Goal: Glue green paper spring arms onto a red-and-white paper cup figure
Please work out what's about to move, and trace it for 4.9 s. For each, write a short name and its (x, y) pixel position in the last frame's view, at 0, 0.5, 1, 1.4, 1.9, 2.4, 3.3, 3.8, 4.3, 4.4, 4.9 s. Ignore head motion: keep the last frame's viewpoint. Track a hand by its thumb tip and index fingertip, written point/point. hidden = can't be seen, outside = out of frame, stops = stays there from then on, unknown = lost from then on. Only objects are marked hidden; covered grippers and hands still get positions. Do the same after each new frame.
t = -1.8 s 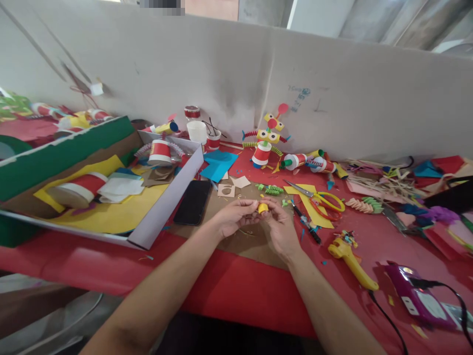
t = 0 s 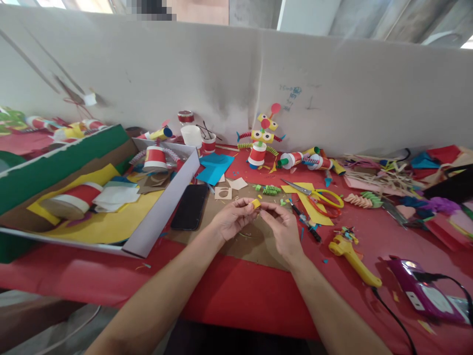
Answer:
yellow folded paper spring: (256, 203) (256, 207) (260, 210) (274, 201) (274, 197) (270, 194) stops
left hand: (257, 206)/(254, 203) (259, 210)/(255, 206) (260, 210)/(261, 209) (254, 214)/(255, 206) (248, 210)/(251, 210) (248, 211)/(251, 211) (239, 214)/(249, 212) (229, 196)/(234, 194) (215, 181)/(208, 177) (212, 181)/(208, 175) (205, 173)/(206, 167)
right hand: (261, 212)/(259, 205) (258, 212)/(261, 204) (260, 213)/(255, 207) (273, 205)/(272, 197) (275, 201)/(273, 194) (280, 201)/(279, 193) (256, 216)/(254, 218) (253, 221)/(254, 219) stops

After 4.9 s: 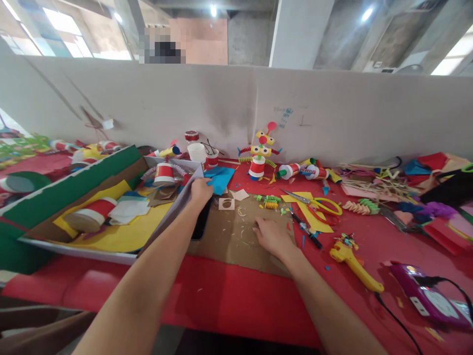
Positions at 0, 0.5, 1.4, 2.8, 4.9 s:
yellow paper sheet: (315, 217) (315, 217) (315, 217) (316, 210) (305, 222)
left hand: (210, 185)/(210, 180) (246, 229)/(252, 223) (223, 253)/(235, 245) (195, 284)/(207, 278) unknown
right hand: (256, 229)/(256, 226) (259, 227)/(256, 225) (266, 266)/(257, 259) (312, 205)/(313, 204) (268, 254)/(262, 250)

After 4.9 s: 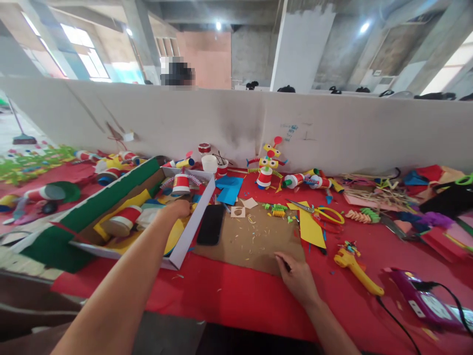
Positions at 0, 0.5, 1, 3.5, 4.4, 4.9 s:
right hand: (279, 258)/(273, 255) (278, 260)/(270, 258) (277, 257)/(269, 257) (285, 254)/(298, 234) (279, 258)/(292, 234) (287, 252)/(303, 234)

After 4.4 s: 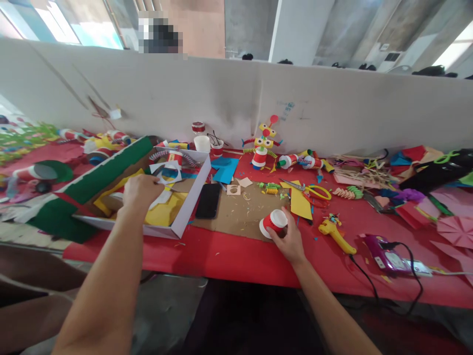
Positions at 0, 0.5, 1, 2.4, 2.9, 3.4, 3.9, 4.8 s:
red-and-white paper cup: (273, 224) (281, 220) (277, 218) (258, 215) stops
black marker pen: (309, 222) (309, 222) (309, 222) (309, 222) (309, 222) (306, 216) (310, 214) (295, 197)
left hand: (158, 185)/(156, 182) (249, 233)/(254, 232) (250, 237)/(255, 229) (254, 231)/(244, 204) (236, 222)/(238, 212) (238, 221)/(240, 212) (243, 221)/(242, 201) (255, 206)/(260, 194)
right hand: (269, 227)/(281, 208) (276, 222)/(291, 207) (272, 221)/(288, 203) (267, 239)/(271, 220) (315, 216)/(315, 220) (313, 220)/(308, 216) (341, 210)/(333, 214) (294, 192)/(297, 194)

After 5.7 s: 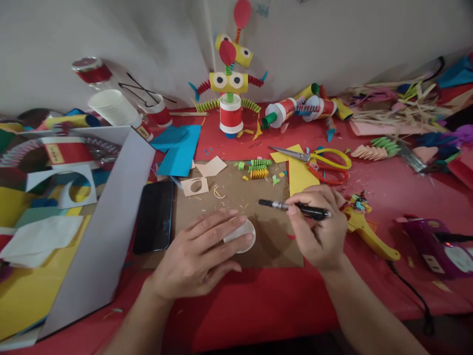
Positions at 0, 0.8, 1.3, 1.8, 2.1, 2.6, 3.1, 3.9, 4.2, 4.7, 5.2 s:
black marker pen: (294, 208) (277, 220) (283, 246) (262, 303) (239, 326) (220, 323) (228, 320) (293, 313) (294, 264) (259, 245) (254, 250)
left hand: (235, 261)/(252, 239) (231, 247)/(254, 238) (235, 249)/(258, 240) (242, 280)/(258, 241) (239, 285)/(258, 245) (235, 284)/(257, 245) (235, 283)/(257, 246) (238, 262)/(256, 243) (236, 253)/(255, 245) (231, 255)/(254, 246) (252, 267)/(256, 240)
right hand: (293, 206)/(289, 208) (276, 217)/(272, 223) (281, 239)/(276, 242) (261, 298)/(258, 295) (238, 321)/(237, 317) (218, 318)/(221, 316) (226, 313)/(224, 304) (292, 297)/(285, 291) (291, 257)/(279, 233) (253, 245)/(244, 221) (251, 237)/(242, 217)

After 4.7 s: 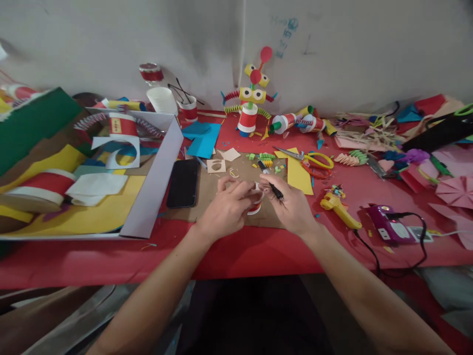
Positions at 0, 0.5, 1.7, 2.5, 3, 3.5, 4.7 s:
red-and-white paper cup: (254, 199) (248, 196) (239, 203) (246, 195) (252, 194) (255, 197) (256, 198)
black marker pen: (271, 183) (273, 178) (224, 185) (270, 173) (279, 215) (258, 262) (310, 223)
left hand: (246, 202)/(262, 199) (261, 209)/(264, 196) (261, 209)/(264, 197) (257, 207)/(260, 194) (255, 205)/(259, 203) (250, 206)/(261, 199) (245, 202)/(258, 199)
right hand: (265, 190)/(259, 177) (266, 180)/(259, 172) (218, 188)/(224, 189) (264, 172)/(267, 176) (276, 216)/(275, 217) (251, 250)/(248, 245) (305, 223)/(303, 222)

